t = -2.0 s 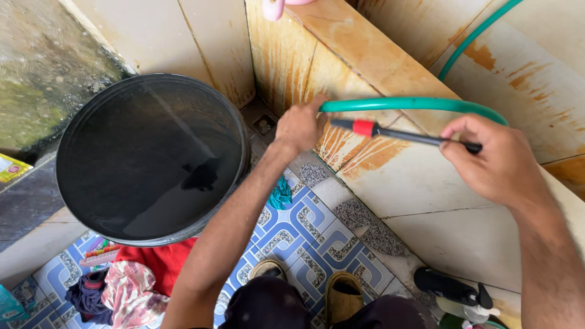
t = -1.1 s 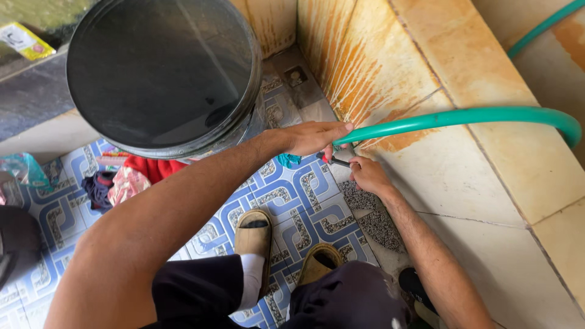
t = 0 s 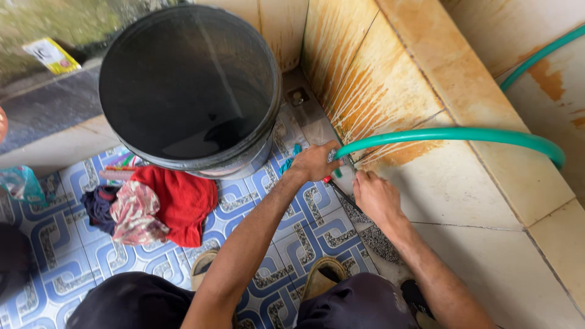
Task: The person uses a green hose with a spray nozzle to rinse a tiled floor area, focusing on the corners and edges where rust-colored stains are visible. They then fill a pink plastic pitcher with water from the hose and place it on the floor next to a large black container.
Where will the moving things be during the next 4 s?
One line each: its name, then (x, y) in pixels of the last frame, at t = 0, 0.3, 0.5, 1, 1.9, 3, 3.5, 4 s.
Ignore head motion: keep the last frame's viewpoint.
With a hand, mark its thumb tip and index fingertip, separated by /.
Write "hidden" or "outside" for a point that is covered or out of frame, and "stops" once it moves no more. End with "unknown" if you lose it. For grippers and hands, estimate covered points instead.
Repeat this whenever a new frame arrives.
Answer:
green hose: (475, 134) (502, 123) (502, 129) (491, 124) (491, 124) (470, 31) outside outside
black brush with red collar: (343, 194) (333, 124) stops
pink plastic pitcher: outside outside outside outside outside (304, 33) (316, 45) (319, 33)
left hand: (341, 165)/(338, 150) (352, 118)/(348, 112) (359, 47)/(349, 49) outside outside/(357, 3) (304, 67)/(293, 77) (309, 76)/(296, 80) (308, 69)/(297, 80)
right hand: (357, 182)/(360, 177) (362, 151)/(356, 139) (352, 127)/(352, 114) outside (348, 20)/(336, 22) (330, 74)/(332, 74) (342, 23)/(346, 22) (339, 14)/(342, 14)

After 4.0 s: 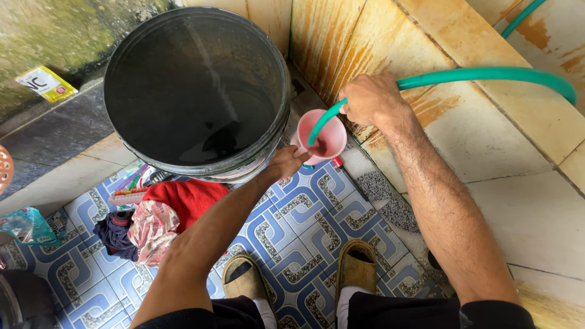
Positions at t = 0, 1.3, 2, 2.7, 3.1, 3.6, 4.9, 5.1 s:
green hose: (494, 74) (460, 86) (453, 98) (446, 91) (451, 88) (450, 83) (454, 89) (457, 88)
pink plastic pitcher: (321, 135) (315, 144) (325, 129) (309, 124) (312, 121) (301, 129) (325, 122) (315, 121)
left hand: (310, 154)/(298, 159) (305, 144)/(298, 157) (310, 141)/(306, 151) (310, 145)/(303, 148) (308, 154)/(298, 137) (297, 158)/(293, 148) (315, 141)/(315, 146) (315, 147)/(304, 150)
right hand: (344, 109)/(347, 106) (338, 105)/(339, 106) (343, 102)/(347, 96) (340, 101)/(342, 92) (340, 104)/(343, 102) (337, 107)/(336, 98) (343, 94)/(346, 85) (345, 97)/(347, 88)

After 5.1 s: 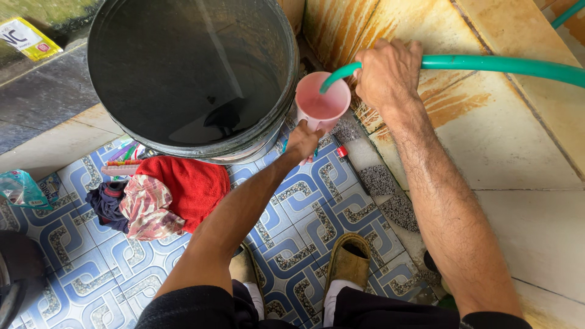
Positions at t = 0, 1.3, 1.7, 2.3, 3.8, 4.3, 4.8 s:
green hose: (489, 63) (500, 66) (503, 69) (492, 68) (477, 61) (476, 65) (479, 77)
pink plastic pitcher: (323, 101) (319, 82) (317, 87) (324, 124) (330, 163) stops
small teal cloth: (287, 144) (287, 144) (287, 144) (287, 144) (287, 144) (316, 104) (338, 116)
left hand: (322, 129)/(311, 132) (314, 130)/(309, 116) (325, 128)/(313, 114) (313, 122)/(308, 139) (302, 143)/(292, 150) (298, 136)/(317, 120) (338, 114)/(331, 110)
right hand: (356, 73)/(359, 63) (362, 87)/(361, 75) (359, 87)/(360, 79) (343, 91)/(340, 78) (349, 111)/(353, 96) (354, 97)/(359, 84) (357, 98)/(362, 85)

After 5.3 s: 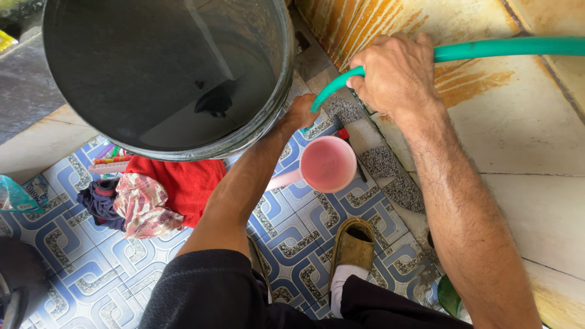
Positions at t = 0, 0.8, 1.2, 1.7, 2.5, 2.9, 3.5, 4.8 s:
green hose: (475, 48) (471, 44) (468, 46) (466, 47) (470, 34) (469, 26) (462, 25) (462, 29)
pink plastic pitcher: (327, 164) (327, 164) (327, 164) (327, 164) (327, 164) (324, 164) (349, 119) (302, 150)
small teal cloth: (305, 130) hidden hidden (287, 161) (266, 174) (257, 179) stops
left hand: (322, 106)/(318, 106) (311, 123)/(313, 106) (313, 131)/(308, 118) (318, 117)/(306, 119) (291, 157)/(280, 148) (308, 177)/(300, 170) (329, 126)/(323, 140) (307, 155)/(292, 148)
right hand: (351, 84)/(354, 71) (356, 81)/(360, 69) (355, 83)/(358, 71) (353, 86)/(354, 72) (357, 63)/(363, 50) (351, 54)/(360, 46) (350, 49)/(358, 35) (346, 71)/(350, 60)

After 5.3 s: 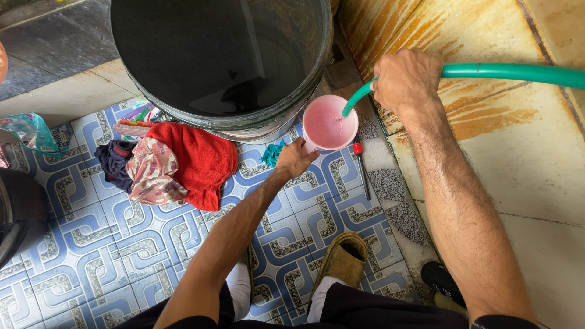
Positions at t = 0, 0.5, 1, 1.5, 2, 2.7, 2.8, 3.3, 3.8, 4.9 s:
green hose: (489, 70) (495, 71) (514, 78) (524, 86) (534, 87) (584, 90) outside outside outside outside
pink plastic pitcher: (330, 123) (343, 136) stops
left hand: (317, 154)/(305, 147) (320, 152)/(302, 131) (345, 141)/(334, 119) (360, 117)/(358, 100) (364, 118)/(366, 102) (374, 114)/(378, 100) (386, 113)/(386, 100) (466, 61)/(474, 35) (368, 40)/(373, 6) (322, 139)/(315, 123)
right hand: (373, 90)/(380, 82) (371, 92)/(379, 87) (370, 98)/(375, 93) (363, 110)/(370, 103) (372, 107)/(372, 99) (433, 103)/(433, 83) (439, 105)/(440, 84) (536, 69)/(557, 27) (508, 72)/(531, 17) (358, 132)/(357, 109)

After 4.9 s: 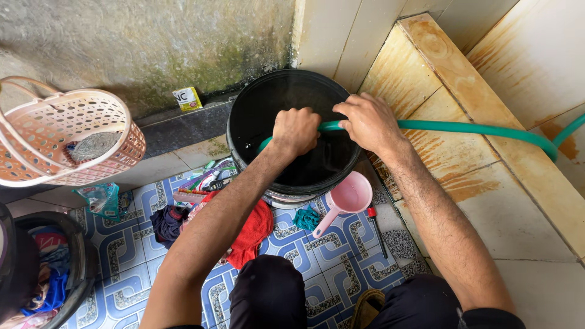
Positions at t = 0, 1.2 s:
green hose: (480, 129) outside
left hand: (318, 137)/(312, 128) outside
right hand: (340, 126)/(337, 113) outside

